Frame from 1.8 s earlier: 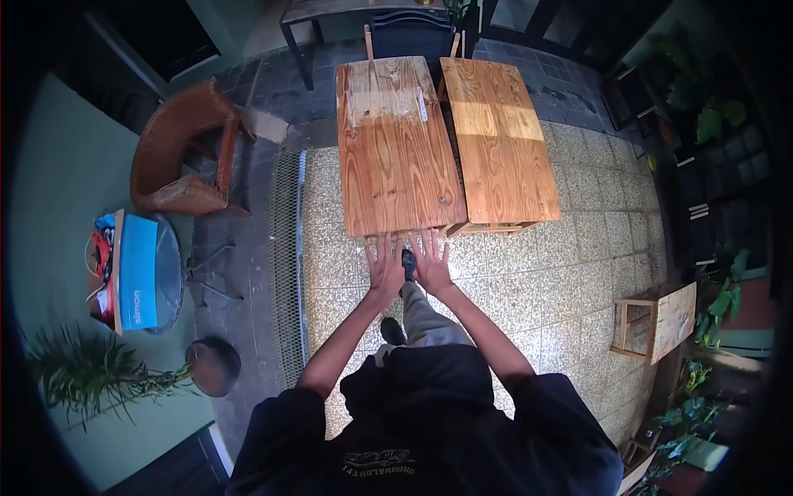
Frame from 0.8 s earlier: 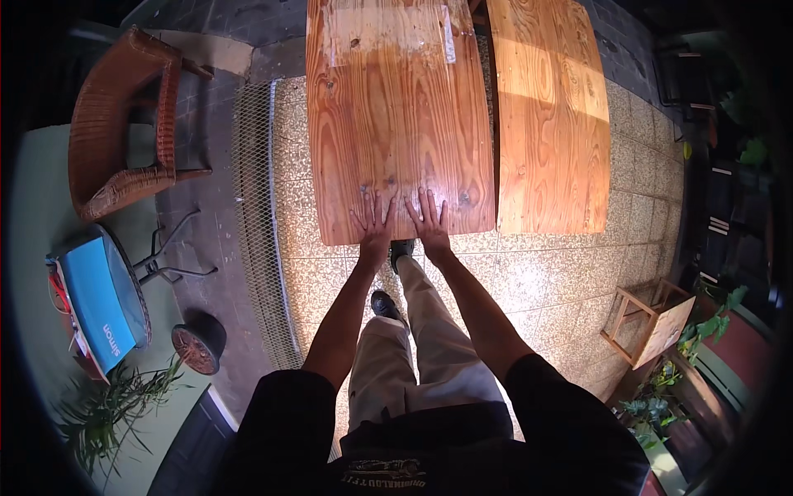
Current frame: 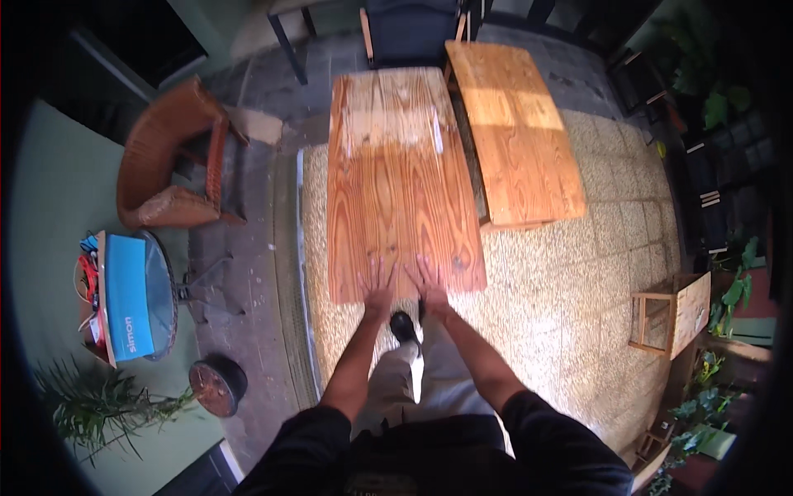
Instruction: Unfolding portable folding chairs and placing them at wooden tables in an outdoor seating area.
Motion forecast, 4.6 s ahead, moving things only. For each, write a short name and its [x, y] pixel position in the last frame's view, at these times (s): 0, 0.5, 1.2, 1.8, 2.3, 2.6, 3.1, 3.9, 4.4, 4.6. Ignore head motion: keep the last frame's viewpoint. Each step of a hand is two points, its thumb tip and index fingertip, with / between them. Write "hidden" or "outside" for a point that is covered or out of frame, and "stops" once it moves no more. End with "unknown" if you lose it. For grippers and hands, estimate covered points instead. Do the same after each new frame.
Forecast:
reddish wooden table with worn patch: [401, 176] [411, 249] [424, 366] [421, 432] [430, 475] [432, 495] outside outside outside outside
left hand: [388, 286]/[396, 263] [397, 342]/[405, 321] [406, 427]/[411, 410] [405, 465]/[410, 454] [412, 493]/[419, 485] outside outside outside outside outside
right hand: [425, 289]/[405, 262] [436, 348]/[417, 328] [435, 421]/[421, 408] [439, 464]/[421, 454] [444, 493]/[427, 487] outside outside outside outside outside

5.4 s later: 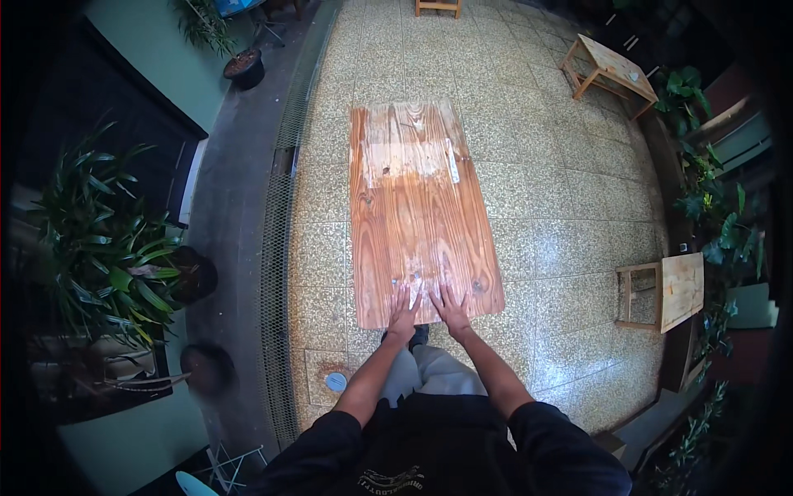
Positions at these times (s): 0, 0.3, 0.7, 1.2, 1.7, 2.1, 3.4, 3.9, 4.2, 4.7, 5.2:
reddish wooden table with worn patch: [419, 206] [420, 234] [420, 258] [417, 277] [419, 282] [405, 272] stops
left hand: [410, 323]/[421, 292] [404, 351]/[415, 323] [399, 369]/[411, 348] [402, 381]/[409, 365] [410, 387]/[412, 368] [441, 418]/[439, 391] [637, 372]/[649, 356] [679, 252]/[685, 226] [660, 197]/[663, 180] [624, 109]/[621, 98] [553, 40]/[548, 34]
right hand: [451, 316]/[431, 290] [441, 348]/[423, 323] [430, 370]/[418, 351] [422, 380]/[416, 366] [423, 384]/[419, 367] [450, 414]/[462, 393] [641, 375]/[657, 360] [666, 265]/[679, 234] [664, 206]/[666, 181] [634, 108]/[628, 87] [576, 39]/[568, 29]

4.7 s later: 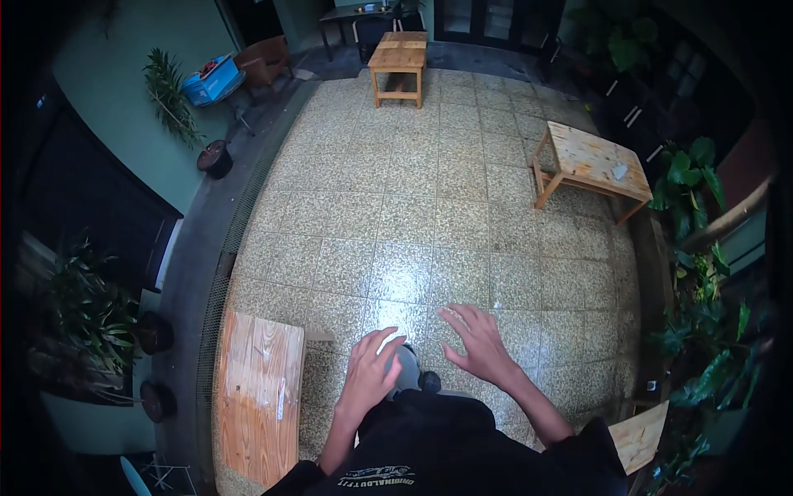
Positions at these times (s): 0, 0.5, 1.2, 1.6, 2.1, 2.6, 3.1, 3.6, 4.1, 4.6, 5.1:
left hand: [397, 358]/[403, 339] [351, 222]/[355, 208] [381, 93]/[386, 87] [362, 79]/[366, 75] [356, 43]/[360, 39] [376, 37]/[380, 31] [381, 74]/[383, 69] [375, 77]/[382, 71] [375, 76]/[382, 70] [367, 78]/[373, 71] [351, 88]/[359, 82]
right hand: [447, 344]/[445, 307] [409, 203]/[403, 184] [407, 96]/[406, 81] [384, 71]/[379, 60] [367, 43]/[364, 34] [379, 40]/[381, 30] [398, 73]/[398, 66] [410, 77]/[405, 69] [412, 77]/[406, 67] [404, 80]/[399, 70] [388, 91]/[386, 81]

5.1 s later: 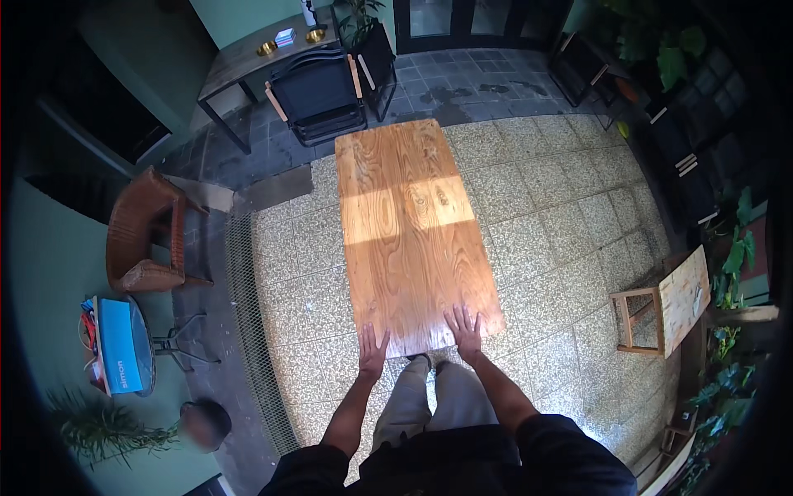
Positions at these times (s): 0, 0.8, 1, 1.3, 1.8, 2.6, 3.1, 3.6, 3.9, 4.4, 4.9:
wooden table with pale stripe: [414, 232] [412, 313] [406, 336] [390, 378] [383, 425] [397, 447] stops
left hand: [380, 347]/[387, 327] [372, 419]/[383, 401] [369, 438]/[379, 423] [356, 466]/[364, 452] outside/[363, 486] outside outside outside outside outside [182, 428]/[168, 414]
right hand: [460, 336]/[444, 311] [457, 407]/[438, 387] [454, 427]/[434, 410] [436, 458]/[415, 443] [431, 491]/[410, 484] outside outside outside outside outside [214, 414]/[212, 400]

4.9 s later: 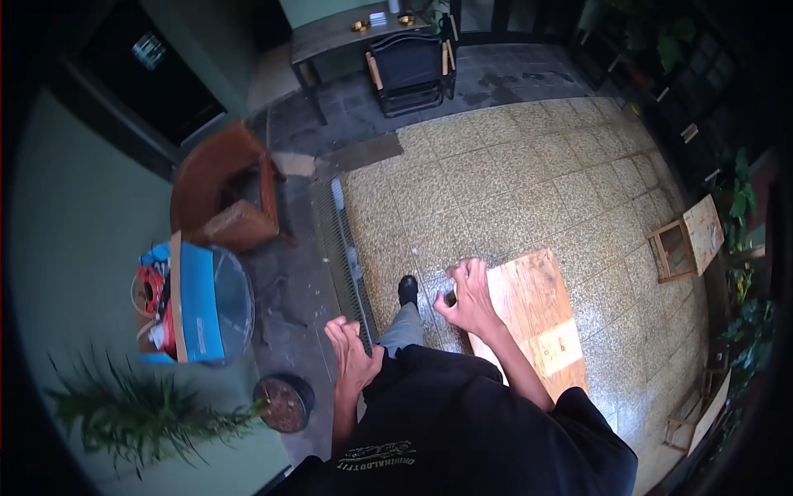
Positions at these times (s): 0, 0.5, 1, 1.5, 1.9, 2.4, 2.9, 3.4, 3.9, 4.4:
wooden table with pale stripe: [539, 332] [539, 332] [539, 332] [539, 332] [539, 332] [541, 351] [526, 353] [528, 347] stops
left hand: [374, 345]/[357, 329] [432, 160]/[450, 147] [540, 153]/[558, 160] [568, 158]/[578, 173] [569, 192]/[583, 206] [536, 254]/[546, 276] [535, 263]/[536, 281] [537, 250]/[537, 269] [535, 243]/[536, 264] [543, 189]/[552, 207]
right hand: [443, 297]/[451, 271] [502, 220]/[518, 193] [544, 245]/[573, 248] [553, 207]/[582, 220] [532, 219]/[552, 238] [474, 284]/[494, 302] [462, 286]/[481, 300] [463, 278]/[483, 292] [461, 272]/[480, 287] [516, 215]/[527, 240]

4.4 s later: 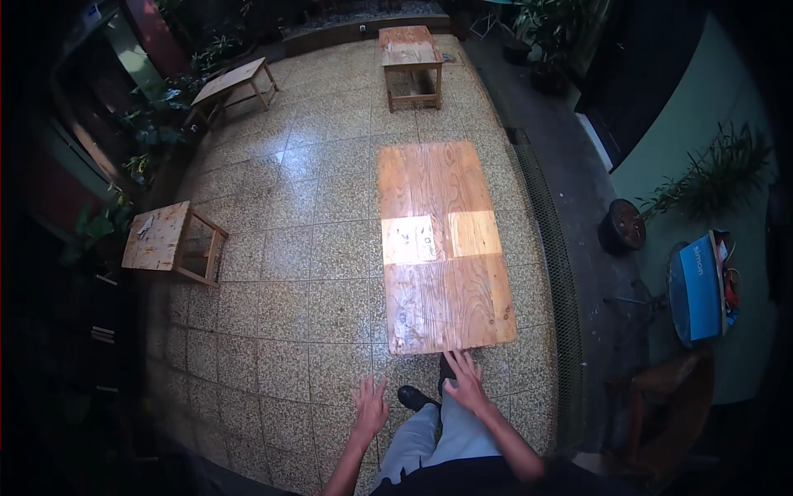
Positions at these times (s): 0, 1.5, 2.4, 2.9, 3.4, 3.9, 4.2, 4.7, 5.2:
left hand: [385, 402]/[384, 378] [263, 455]/[240, 440] outside outside outside outside outside outside outside
right hand: [445, 381]/[447, 350] [287, 422]/[244, 401] outside outside outside outside outside outside outside

